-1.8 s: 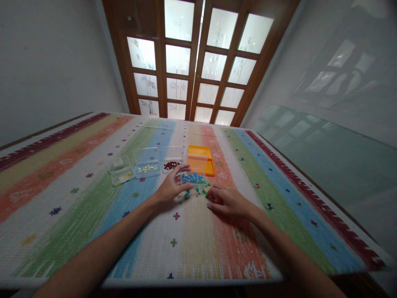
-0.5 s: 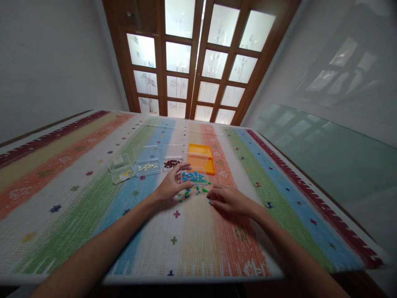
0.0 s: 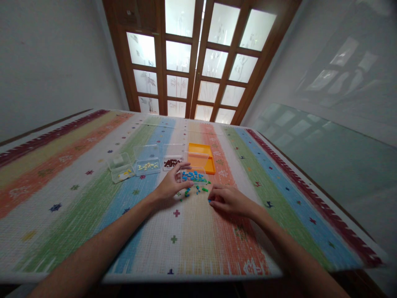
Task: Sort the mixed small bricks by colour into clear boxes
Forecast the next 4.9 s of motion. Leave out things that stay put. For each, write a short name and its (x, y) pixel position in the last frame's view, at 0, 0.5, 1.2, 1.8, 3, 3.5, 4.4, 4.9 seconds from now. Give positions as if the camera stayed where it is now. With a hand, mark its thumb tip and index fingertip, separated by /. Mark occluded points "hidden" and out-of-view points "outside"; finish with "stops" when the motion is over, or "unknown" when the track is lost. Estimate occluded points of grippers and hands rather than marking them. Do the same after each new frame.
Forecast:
clear plastic box with blue bricks: (193, 175) (193, 176) (192, 180) (190, 179) (188, 170) stops
left hand: (194, 184)/(191, 166) (195, 184)/(191, 167) (197, 194)/(197, 172) (196, 192)/(196, 170) (190, 178)/(185, 161) stops
right hand: (212, 203)/(210, 203) (212, 204)/(210, 202) (197, 187)/(199, 186) (192, 186)/(193, 185) (202, 193)/(199, 194) (200, 195)/(196, 194) (195, 196)/(191, 196) (196, 195)/(194, 198)

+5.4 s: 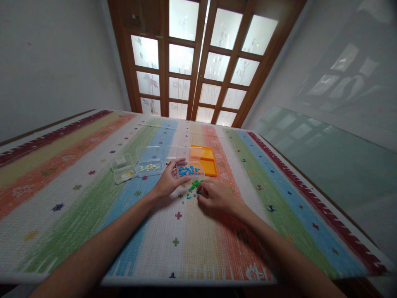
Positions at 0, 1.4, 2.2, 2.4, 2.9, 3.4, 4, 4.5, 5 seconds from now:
clear plastic box with blue bricks: (189, 170) (190, 173) (190, 178) (190, 178) (194, 177) (187, 169) (189, 170) stops
left hand: (190, 177)/(186, 161) (193, 182)/(190, 163) (198, 191)/(196, 170) (197, 190)/(196, 169) (196, 186)/(193, 166) (191, 177)/(185, 160) stops
right hand: (201, 195)/(201, 196) (199, 192)/(195, 194) (195, 184)/(192, 186) (194, 185)/(192, 187) (204, 176)/(199, 177) (203, 196)/(198, 198) (202, 197)/(199, 198) (201, 195)/(197, 197) (203, 192)/(198, 194)

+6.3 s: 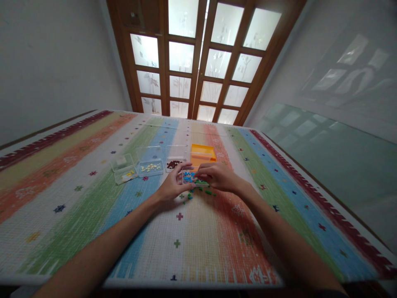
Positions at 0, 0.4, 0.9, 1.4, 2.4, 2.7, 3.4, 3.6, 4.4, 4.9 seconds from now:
clear plastic box with blue bricks: (190, 175) (190, 171) (187, 168) (187, 167) (187, 168) (187, 168) (187, 168) (187, 168) (193, 179) (194, 179)
left hand: (196, 186)/(193, 166) (192, 180)/(187, 162) (190, 176)/(184, 160) (190, 177)/(184, 159) (190, 177)/(184, 160) (190, 177)/(184, 160) (190, 177)/(185, 160) (190, 177)/(184, 160) (198, 189)/(197, 170) (198, 191)/(197, 170)
right hand: (199, 178)/(195, 180) (214, 174)/(210, 177) (201, 186)/(200, 188) (202, 186)/(199, 187) (203, 189)/(201, 189) (202, 188)/(202, 188) (202, 189)/(200, 188) (202, 189)/(201, 187) (202, 184)/(204, 184) (203, 186)/(203, 187)

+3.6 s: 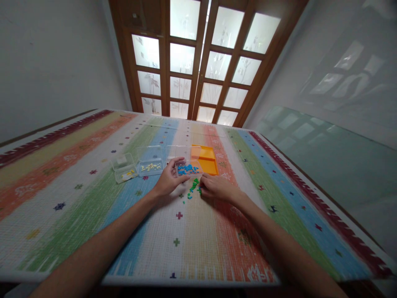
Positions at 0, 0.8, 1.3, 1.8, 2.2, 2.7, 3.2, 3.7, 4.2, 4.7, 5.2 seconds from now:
clear plastic box with blue bricks: (187, 168) (193, 178) (194, 179) (194, 177) (194, 177) (191, 173) (188, 169) stops
left hand: (190, 177)/(185, 160) (198, 189)/(196, 170) (198, 190)/(197, 170) (198, 189)/(196, 168) (198, 189)/(196, 168) (194, 181)/(190, 163) (191, 177)/(185, 160) stops
right hand: (202, 189)/(201, 187) (202, 184)/(203, 184) (202, 186)/(202, 187) (204, 183)/(201, 186) (203, 182)/(201, 183) (210, 184)/(205, 187) (195, 192)/(194, 194) (197, 195)/(194, 196) (198, 198)/(193, 198) (201, 202)/(196, 203) (197, 201)/(193, 203)

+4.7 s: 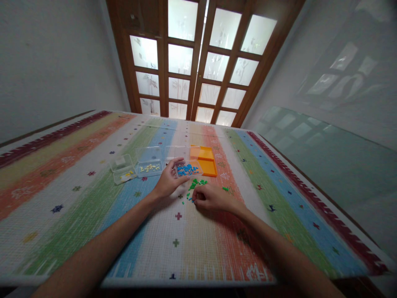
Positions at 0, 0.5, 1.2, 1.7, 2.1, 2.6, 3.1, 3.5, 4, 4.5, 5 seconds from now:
clear plastic box with blue bricks: (187, 169) (188, 169) (194, 176) (195, 183) (196, 182) (195, 180) (202, 182) (208, 188) (227, 172) stops
left hand: (190, 177)/(184, 160) (191, 178)/(185, 161) (196, 188)/(194, 167) (199, 194)/(199, 173) (200, 195)/(199, 173) (198, 193)/(197, 172) (201, 195)/(199, 173) (206, 201)/(204, 177) (198, 186)/(196, 170) (193, 181)/(194, 171) (190, 181)/(191, 184)
right hand: (200, 202)/(195, 204) (196, 202)/(193, 204) (206, 185)/(204, 184) (200, 189)/(199, 187) (200, 188)/(198, 187) (207, 183)/(201, 188) (213, 197)/(217, 176) (212, 203)/(212, 182) (230, 183)/(231, 168) (233, 179)/(234, 165) (238, 180)/(238, 165)

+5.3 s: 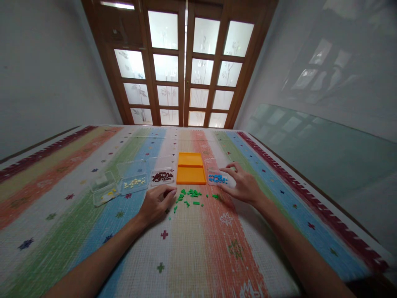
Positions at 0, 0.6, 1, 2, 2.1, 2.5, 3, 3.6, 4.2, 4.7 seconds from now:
orange hinged plastic box: (191, 169) (191, 169) (191, 170) (168, 162) (168, 163) (171, 165) stops
left hand: (174, 192)/(177, 194) (168, 186)/(173, 191) (165, 181)/(171, 189) (159, 177)/(159, 169) (159, 178)/(159, 170) (161, 180)/(160, 173) (161, 180)/(161, 173) (161, 180)/(160, 174) (161, 181)/(161, 174) (164, 182)/(165, 174)
right hand: (218, 183)/(219, 172) (198, 184)/(198, 187) (200, 184)/(199, 186) (203, 196)/(198, 195) (203, 197)/(197, 196) (200, 193)/(196, 192) (204, 185)/(203, 187) (211, 179)/(212, 181) (216, 179)/(215, 180) (216, 194)/(215, 193)

